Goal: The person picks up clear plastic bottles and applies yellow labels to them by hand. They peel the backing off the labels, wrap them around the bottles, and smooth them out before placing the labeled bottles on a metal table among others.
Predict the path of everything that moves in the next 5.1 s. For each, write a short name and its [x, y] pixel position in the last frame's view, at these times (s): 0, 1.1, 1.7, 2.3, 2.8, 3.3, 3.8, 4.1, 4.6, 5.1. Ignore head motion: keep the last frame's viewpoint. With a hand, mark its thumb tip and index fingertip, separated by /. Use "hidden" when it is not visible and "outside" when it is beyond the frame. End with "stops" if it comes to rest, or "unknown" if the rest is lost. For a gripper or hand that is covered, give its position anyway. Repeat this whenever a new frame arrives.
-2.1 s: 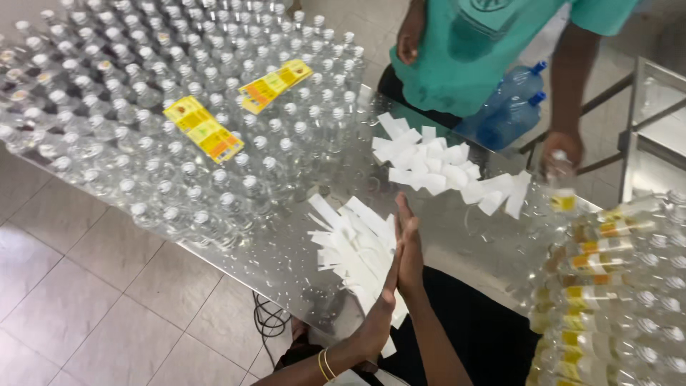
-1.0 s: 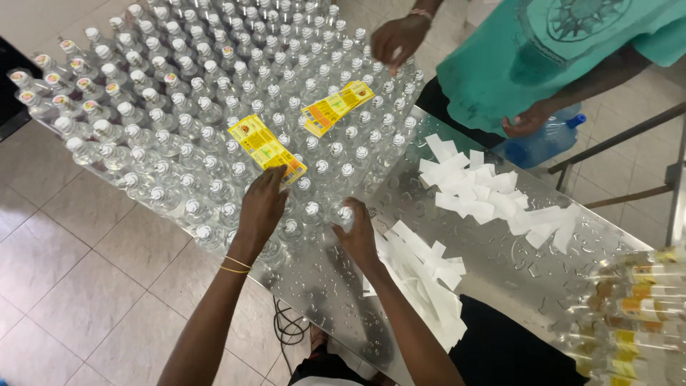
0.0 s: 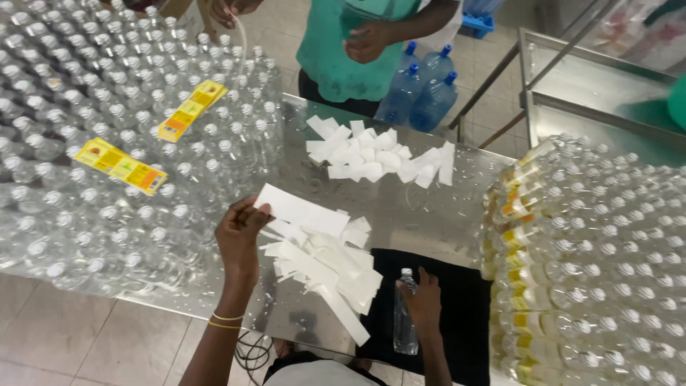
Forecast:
yellow label: [303, 211] [445, 316] [422, 309] [417, 304] [417, 309] [414, 305] [410, 301] [401, 288] [355, 286] [374, 304]
left hand: [264, 207]/[256, 198] [436, 289]/[437, 282] [422, 283]/[424, 276] [419, 284]/[423, 276] [423, 291]/[430, 281] [420, 291]/[423, 278] [395, 277]/[399, 264] [390, 270]/[395, 258] [346, 263]/[344, 252] [370, 275]/[374, 268]
right hand: [400, 280]/[419, 268] [454, 287]/[445, 278] [436, 280]/[423, 276] [432, 288]/[429, 277] [432, 294]/[430, 283] [428, 291]/[431, 289] [436, 290]/[437, 286] [435, 290]/[437, 284] [379, 266]/[376, 257] [385, 277]/[382, 269]

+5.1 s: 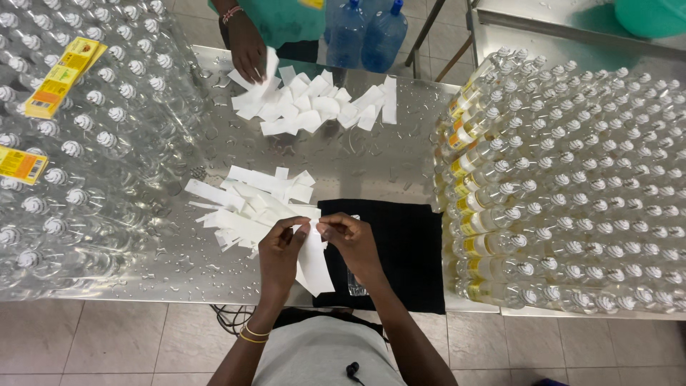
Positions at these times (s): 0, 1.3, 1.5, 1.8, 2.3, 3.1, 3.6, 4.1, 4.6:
yellow label: [313, 257] [329, 255] [322, 254] [317, 238] [322, 237] [323, 226] [379, 223] [335, 256] [357, 262]
white label backing strip: hidden hidden hidden hidden hidden [297, 219] [237, 241] [242, 246] [242, 246]
left hand: [305, 230]/[308, 221] [313, 227]/[315, 223] [313, 228]/[316, 224] [310, 229]/[317, 227] [316, 233]/[321, 228] [278, 223]/[283, 224] [206, 216]/[205, 217] [320, 244]/[333, 244] [347, 259]/[343, 260]
right hand: [319, 229]/[316, 221] [330, 233]/[328, 227] [331, 234]/[330, 227] [326, 237]/[326, 228] [327, 235]/[323, 232] [339, 235]/[336, 237] [404, 232]/[405, 237] [358, 301]/[353, 295] [388, 294]/[386, 280]

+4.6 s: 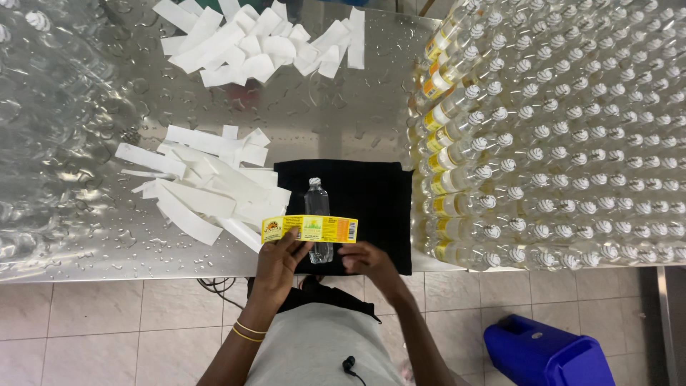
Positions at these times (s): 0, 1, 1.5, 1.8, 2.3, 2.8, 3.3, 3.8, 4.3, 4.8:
clear plastic bottle: [318, 214] [318, 214] [318, 214] [318, 214] [317, 205] [300, 214] [301, 215] [334, 205] [354, 212] [371, 164]
yellow label: [310, 229] [319, 240] [318, 241] [316, 240] [329, 233] [326, 231] [322, 239] [316, 218] [334, 219] [356, 175]
left hand: [297, 227]/[295, 227] [308, 240]/[303, 246] [307, 241]/[302, 248] [309, 239]/[302, 245] [302, 233]/[294, 230] [308, 215]/[293, 201] [309, 219]/[292, 199] [334, 225]/[308, 168] [332, 227]/[323, 195] [364, 186]/[347, 157]
right hand: [348, 259]/[348, 243] [340, 239]/[341, 239] [339, 240]/[341, 238] [334, 241]/[339, 238] [324, 247]/[354, 228] [315, 251]/[329, 220] [329, 229]/[336, 200] [314, 219]/[363, 163] [351, 212]/[385, 186] [381, 169]/[388, 134]

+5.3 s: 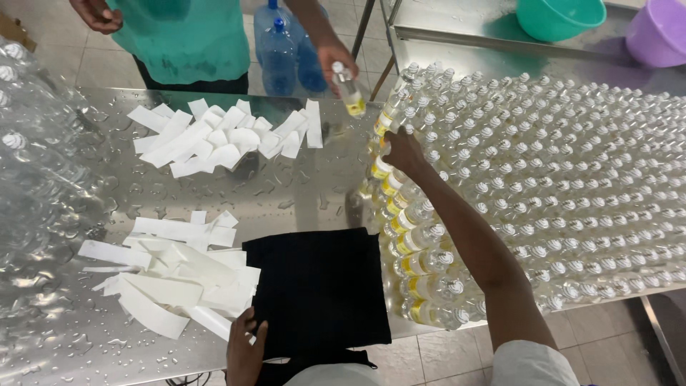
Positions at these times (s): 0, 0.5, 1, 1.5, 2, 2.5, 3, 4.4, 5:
clear plastic bottle: hidden hidden hidden hidden hidden outside [219, 289] [278, 296] [278, 296]
yellow label: hidden hidden hidden outside outside outside outside [276, 293] [223, 290]
left hand: [264, 320]/[252, 307] [234, 330]/[234, 318] [239, 335]/[240, 322] [187, 341]/[197, 326] outside/[12, 332] outside outside [257, 291]/[256, 276] [198, 322]/[184, 305]
right hand: [383, 158]/[385, 140] [398, 154]/[389, 148] [402, 154]/[395, 147] [321, 203]/[322, 183] [3, 320]/outside outside/[5, 261] [228, 278]/[244, 253] [263, 303]/[263, 271] [264, 253]/[279, 236]

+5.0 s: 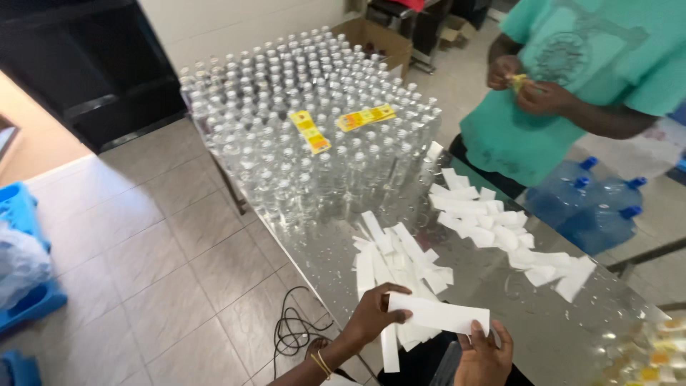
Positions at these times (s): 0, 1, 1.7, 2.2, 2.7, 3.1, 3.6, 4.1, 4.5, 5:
yellow label: [438, 314] [391, 303] [418, 312] [417, 309] [414, 314] [421, 302] [388, 290] [361, 305] [363, 297] [342, 299]
white label backing strip: hidden hidden hidden hidden hidden [386, 296] [359, 323] hidden hidden hidden
left hand: [412, 314]/[408, 297] [383, 296]/[385, 295] [407, 310]/[409, 301] [407, 308]/[410, 305] [410, 314]/[413, 312] [374, 286]/[371, 287] [373, 283]/[378, 280] [361, 295]/[357, 291] [358, 292]/[360, 289] [342, 275]/[349, 274]
right hand: [477, 323]/[494, 325] [388, 315]/[398, 295] [409, 317]/[420, 302] [412, 320]/[417, 300] [416, 317]/[411, 303] [442, 323]/[433, 321] [399, 300]/[400, 287] [369, 303]/[369, 301] [367, 300]/[365, 295] [349, 288]/[349, 284]

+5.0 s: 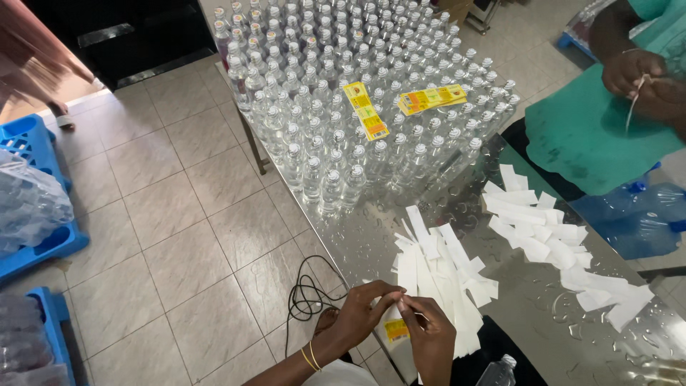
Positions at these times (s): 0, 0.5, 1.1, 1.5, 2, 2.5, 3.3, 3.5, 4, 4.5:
yellow label: [397, 324] [400, 312] [414, 301] [478, 331] outside [540, 383] outside outside stops
white label backing strip: hidden hidden [380, 286] [393, 260] [390, 251] [368, 232] stops
left hand: [398, 295]/[403, 292] [403, 293]/[409, 290] [372, 244]/[380, 257] [365, 228]/[372, 240] [413, 272]/[422, 270] outside/[538, 384] outside/[463, 384] outside/[457, 384] outside outside
right hand: [401, 305]/[399, 298] [407, 297]/[405, 293] [437, 310]/[437, 308] [519, 367]/[522, 360] outside outside outside outside outside outside

